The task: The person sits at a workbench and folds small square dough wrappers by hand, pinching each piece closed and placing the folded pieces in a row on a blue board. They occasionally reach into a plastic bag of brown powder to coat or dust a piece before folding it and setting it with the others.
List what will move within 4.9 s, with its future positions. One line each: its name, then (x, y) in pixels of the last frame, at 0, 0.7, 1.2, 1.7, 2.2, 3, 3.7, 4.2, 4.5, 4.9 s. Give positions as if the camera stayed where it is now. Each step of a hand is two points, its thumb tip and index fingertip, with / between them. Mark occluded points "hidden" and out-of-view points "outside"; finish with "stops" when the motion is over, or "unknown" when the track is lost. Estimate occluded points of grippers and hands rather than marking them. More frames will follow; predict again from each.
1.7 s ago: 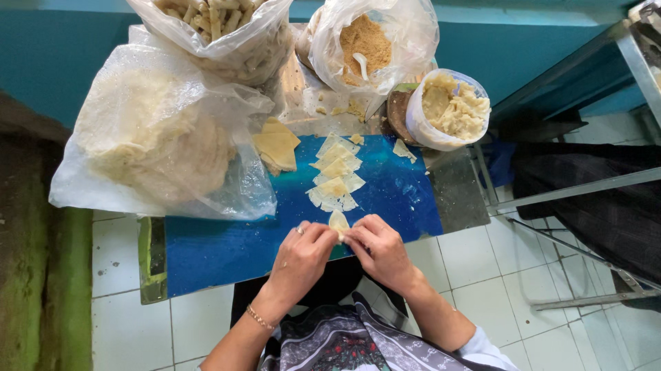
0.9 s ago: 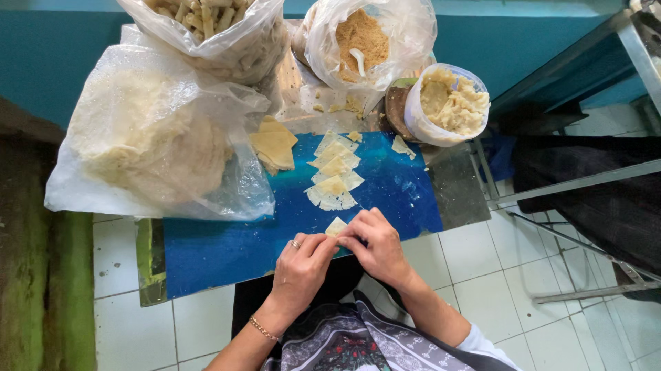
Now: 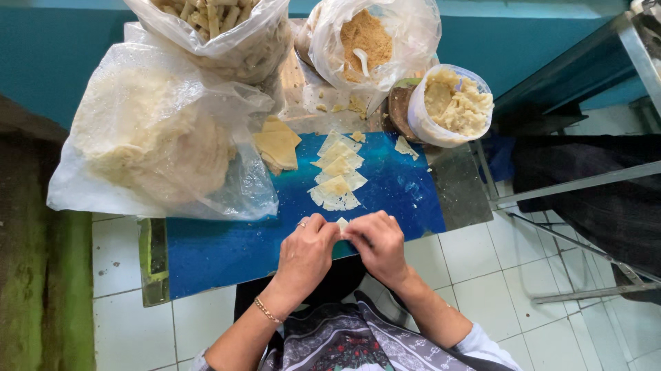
thin dough wrapper: (342, 228) (342, 234) (344, 227) (341, 209) hidden hidden hidden hidden hidden hidden
small torn wrapper scrap: (405, 146) (405, 146) (405, 146) (405, 146) (405, 146) (405, 146) (405, 146) (386, 179) (375, 199) (335, 201)
left hand: (336, 236)/(333, 236) (329, 240)/(337, 233) (334, 237)/(336, 222) (335, 212)/(331, 205) (323, 212)/(321, 200) (320, 224)/(319, 210) (325, 229)/(322, 216) (324, 228)/(322, 215) (329, 216)/(332, 210) (322, 213)/(322, 203)
right hand: (346, 232)/(350, 229) (365, 234)/(342, 225) (350, 229)/(350, 223) (343, 214)/(341, 200) (286, 65)/(285, 42) (440, 138)/(448, 118) (375, 60)/(379, 55) (394, 153)/(398, 153) (384, 192)/(378, 190) (345, 210)/(338, 201)

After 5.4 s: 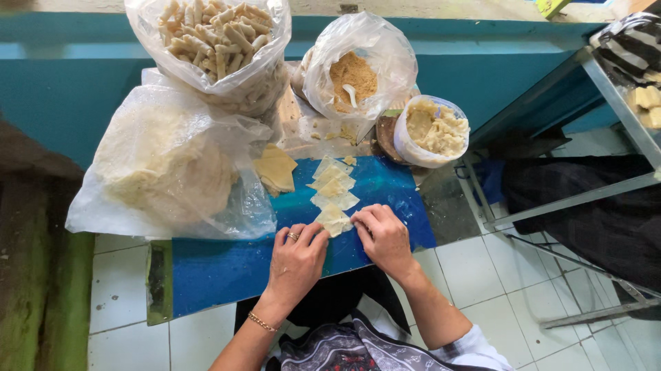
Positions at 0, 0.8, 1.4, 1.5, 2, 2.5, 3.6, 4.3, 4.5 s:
white plastic spoon: (350, 93) (350, 93) (350, 93) (350, 93) (350, 93) (352, 93) (363, 86) (343, 221) (344, 222)
left hand: (324, 244)/(326, 235) (324, 253)/(324, 244) (328, 250)/(329, 236) (330, 249)/(331, 234) (333, 254)/(333, 238) (337, 260)/(335, 244) (330, 253)/(328, 236) (324, 246)/(333, 228) (326, 248)/(334, 233)
right hand: (358, 224)/(355, 220) (428, 160)/(431, 153) (414, 168)/(413, 159) (373, 208)/(356, 201) (363, 229)/(339, 218) (354, 100)/(361, 94) (374, 79)/(368, 80) (356, 218)/(351, 212) (357, 218)/(350, 213)

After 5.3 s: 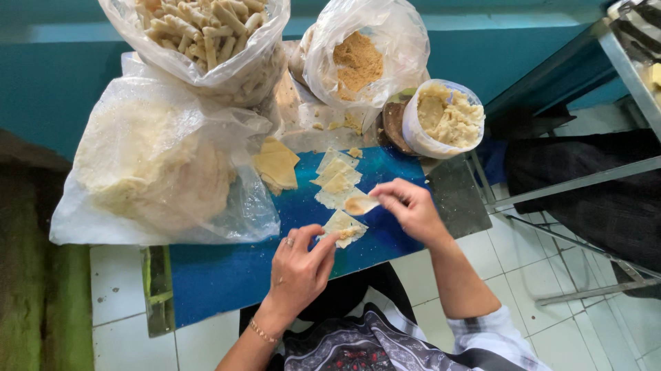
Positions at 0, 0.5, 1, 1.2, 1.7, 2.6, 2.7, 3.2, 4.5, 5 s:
white plastic spoon: (362, 204) (360, 67) (348, 73) stops
left hand: (331, 248)/(335, 233) (324, 243)/(321, 234) (323, 234)/(318, 232) (323, 234)/(317, 232) (319, 237)/(315, 236) (331, 247)/(333, 237) (326, 239)/(333, 231) (331, 244)/(332, 242) (335, 251)/(336, 246) (329, 249)/(334, 241)
right hand: (381, 196)/(374, 193) (374, 73)/(370, 55) (357, 225)/(361, 220) (357, 227)/(361, 219) (354, 236)/(355, 222) (342, 246)/(341, 228) (343, 240)/(339, 226) (342, 247)/(346, 241) (342, 243)/(346, 241) (342, 240)/(343, 236)

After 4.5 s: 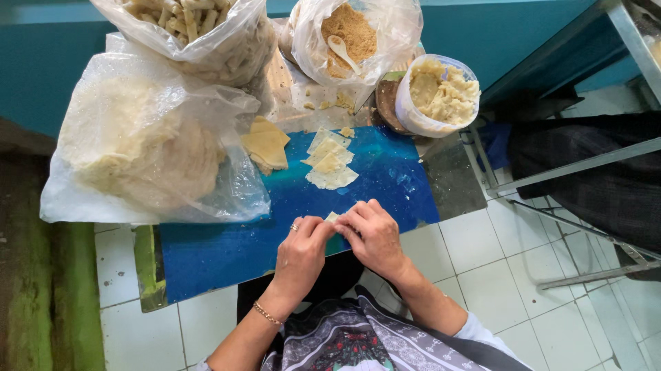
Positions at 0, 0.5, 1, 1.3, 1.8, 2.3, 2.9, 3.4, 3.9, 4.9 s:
white plastic spoon: (341, 50) (341, 50) (341, 50) (341, 50) (341, 50) (341, 50) (340, 47) (341, 42) (366, 64) (346, 164)
left hand: (329, 233)/(330, 228) (324, 231)/(328, 223) (323, 219)/(321, 216) (321, 210)/(316, 215) (324, 220)/(321, 222) (332, 224)/(329, 217) (325, 208)/(319, 187) (332, 213)/(326, 192) (327, 209)/(323, 190) (318, 196)/(333, 173)
right hand: (337, 226)/(340, 224) (337, 223)/(338, 218) (338, 226)/(331, 206) (330, 220)/(328, 209) outside (359, 83)/(368, 79) (345, 56)/(356, 49) (350, 40)/(341, 39) (389, 66)/(379, 66) (363, 162)/(359, 156)

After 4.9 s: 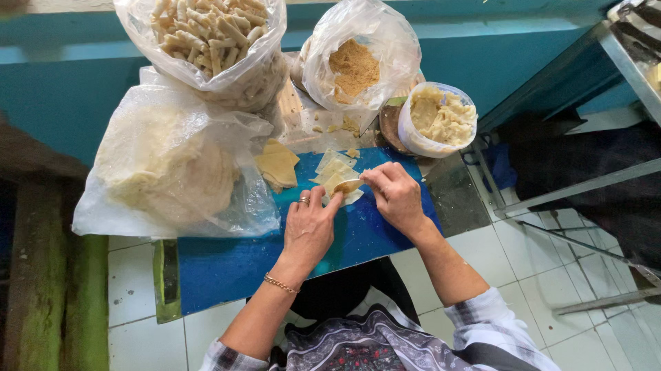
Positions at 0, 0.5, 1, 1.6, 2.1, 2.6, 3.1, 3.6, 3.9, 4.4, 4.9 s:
white plastic spoon: (352, 183) (361, 59) (341, 82) stops
thin dough wrapper: (344, 193) (344, 193) (338, 194) (341, 204) (342, 214) (339, 210) (340, 221) (341, 220) (342, 220) stops
left hand: (326, 214)/(340, 193) (322, 204)/(317, 202) (324, 194)/(314, 190) (324, 204)/(315, 201) (334, 223)/(335, 213) (332, 223)/(332, 221) (333, 228)/(332, 226) (334, 230)/(332, 228) (338, 234)/(336, 231) (339, 225)/(337, 225) (339, 225)/(337, 224)
right hand: (368, 182)/(364, 176) (372, 65)/(370, 59) (353, 188)/(360, 186) (354, 193)/(354, 189) (350, 221)/(348, 196) (346, 232)/(343, 215) (343, 229)/(346, 224) (344, 238)/(343, 228) (346, 228)/(347, 225) (346, 237)/(347, 229) (346, 232)/(348, 226)

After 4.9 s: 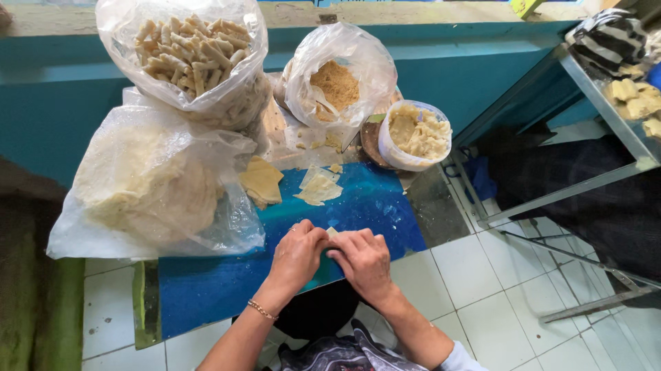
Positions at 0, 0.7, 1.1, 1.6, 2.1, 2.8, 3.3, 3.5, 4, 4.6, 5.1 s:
white plastic spoon: (323, 101) (323, 101) (323, 101) (323, 101) (323, 101) (323, 101) (323, 101) (323, 101) (333, 94) (342, 88) (339, 197)
thin dough wrapper: (332, 235) (334, 231) (327, 219) hidden hidden hidden hidden hidden hidden hidden hidden
thin dough wrapper: (319, 190) (319, 190) (319, 190) (319, 190) (318, 183) (325, 226) stops
left hand: (325, 240)/(323, 239) (329, 236)/(328, 230) (313, 235)/(317, 223) (302, 210)/(302, 206) (304, 186)/(298, 186) (307, 233)/(306, 231) (309, 240)/(310, 232) (309, 240)/(310, 232) (313, 246)/(313, 238) (314, 246)/(312, 241) (303, 230)/(305, 221)
right hand: (332, 247)/(334, 241) (340, 232)/(338, 226) (338, 229)/(335, 214) (292, 81)/(297, 75) (332, 181)/(338, 179) (394, 177)/(397, 163) (366, 208)/(344, 198) (345, 224)/(320, 211) (332, 102)/(339, 100) (360, 87)/(359, 88) (356, 192)/(354, 191)

